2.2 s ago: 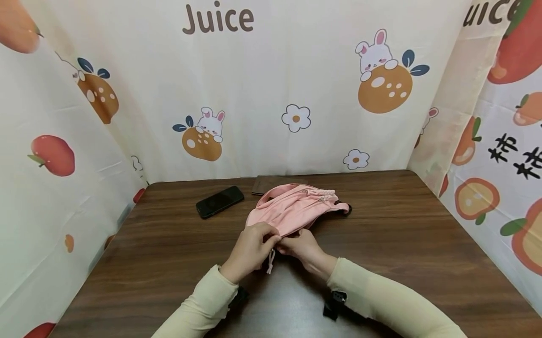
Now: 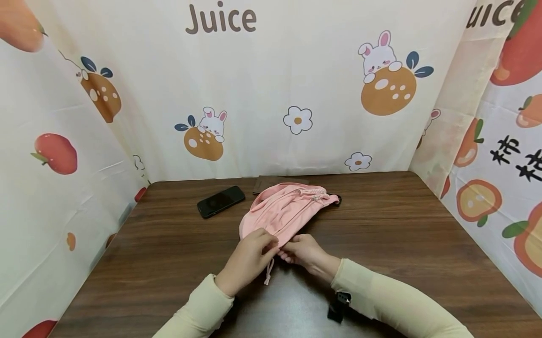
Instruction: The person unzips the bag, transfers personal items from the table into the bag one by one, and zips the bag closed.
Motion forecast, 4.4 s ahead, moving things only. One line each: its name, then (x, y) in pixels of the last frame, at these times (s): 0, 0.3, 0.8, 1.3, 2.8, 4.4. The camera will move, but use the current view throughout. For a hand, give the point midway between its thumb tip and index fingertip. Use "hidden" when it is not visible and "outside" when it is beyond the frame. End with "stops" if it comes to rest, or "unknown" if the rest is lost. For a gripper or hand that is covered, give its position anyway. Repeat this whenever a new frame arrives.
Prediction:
left hand: (278, 250) (269, 257) (268, 256) (269, 256) (264, 260) (256, 265)
right hand: (279, 249) (279, 250) (276, 262) (271, 270) (286, 263) (286, 259)

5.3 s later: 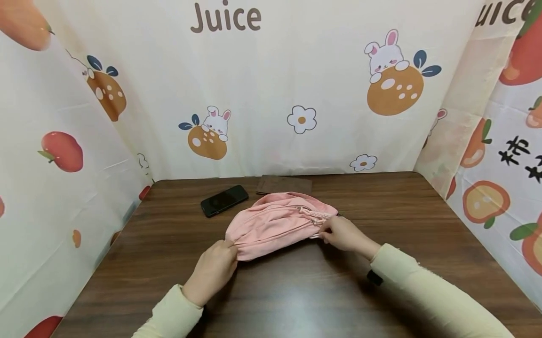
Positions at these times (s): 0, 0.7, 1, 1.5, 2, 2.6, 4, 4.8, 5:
left hand: (234, 263) (250, 262) (253, 258) (253, 258) (251, 259) (247, 263) (256, 260) (308, 234) (316, 234)
right hand: (320, 239) (320, 242) (317, 244) (320, 243) (327, 238) (336, 237) (328, 232) (324, 235) (325, 236)

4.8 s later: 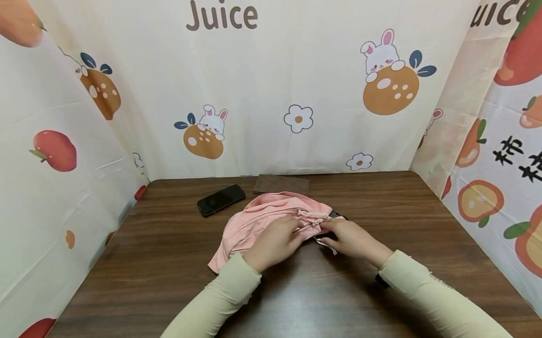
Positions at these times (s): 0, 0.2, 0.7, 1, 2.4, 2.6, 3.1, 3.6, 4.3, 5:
left hand: (305, 234) (313, 234) (319, 230) (321, 228) (317, 223) (316, 221) (313, 218) (313, 220) (307, 221) (298, 218)

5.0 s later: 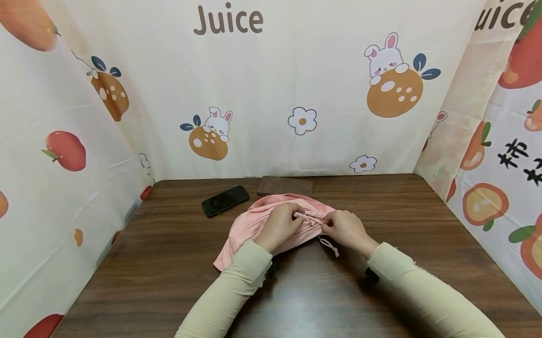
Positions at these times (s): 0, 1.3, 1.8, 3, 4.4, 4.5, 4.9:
left hand: (302, 217) (299, 221) (295, 224) (279, 232) (248, 243) (246, 244) (238, 247)

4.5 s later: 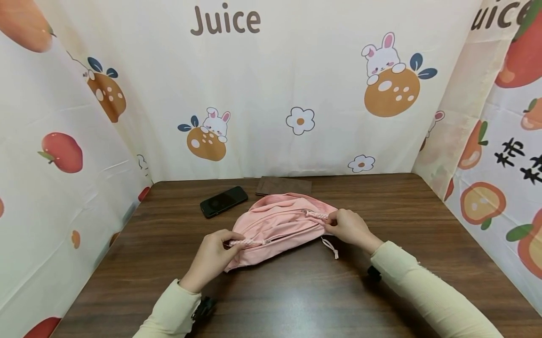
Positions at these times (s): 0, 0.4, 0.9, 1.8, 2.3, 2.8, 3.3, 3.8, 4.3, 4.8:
left hand: (245, 245) (237, 248) (225, 252) (215, 259) (220, 260) (232, 253) (262, 240) (268, 242) (267, 241) (261, 241)

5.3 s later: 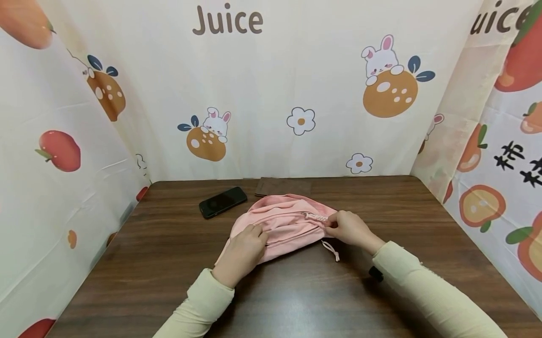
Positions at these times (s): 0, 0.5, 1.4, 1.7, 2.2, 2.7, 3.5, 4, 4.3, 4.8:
right hand: (328, 233) (324, 212) (307, 173) (303, 175) (302, 183) (303, 188) (304, 190) (305, 190) (305, 189) (306, 184)

